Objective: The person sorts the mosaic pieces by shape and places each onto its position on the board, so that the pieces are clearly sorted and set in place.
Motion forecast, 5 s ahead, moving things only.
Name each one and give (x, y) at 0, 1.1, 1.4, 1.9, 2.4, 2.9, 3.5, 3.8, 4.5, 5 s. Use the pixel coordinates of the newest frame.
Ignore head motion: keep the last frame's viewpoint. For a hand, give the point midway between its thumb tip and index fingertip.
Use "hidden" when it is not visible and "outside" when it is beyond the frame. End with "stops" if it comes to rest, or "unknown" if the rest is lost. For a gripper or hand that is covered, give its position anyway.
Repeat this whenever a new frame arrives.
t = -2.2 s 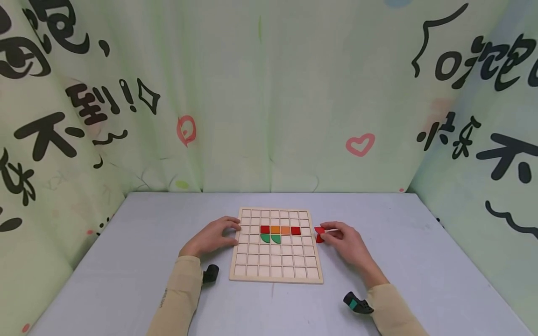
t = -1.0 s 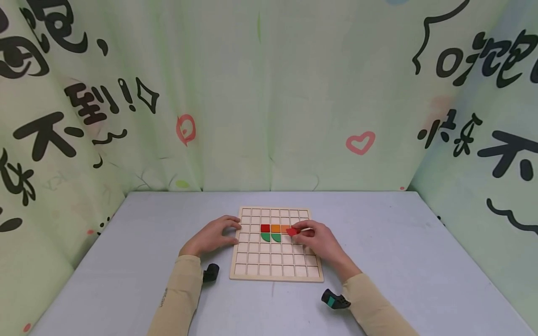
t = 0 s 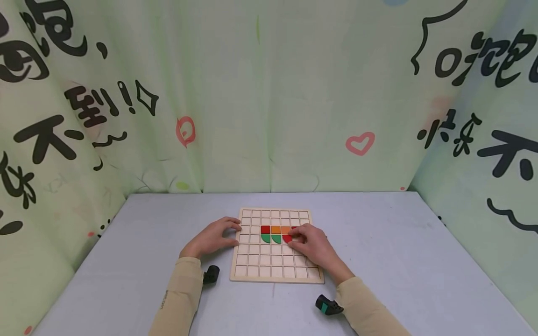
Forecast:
right hand: (295, 238) (295, 237) (296, 237) (296, 237) (296, 236) (313, 226) (341, 223) (341, 226) (330, 232) (327, 233)

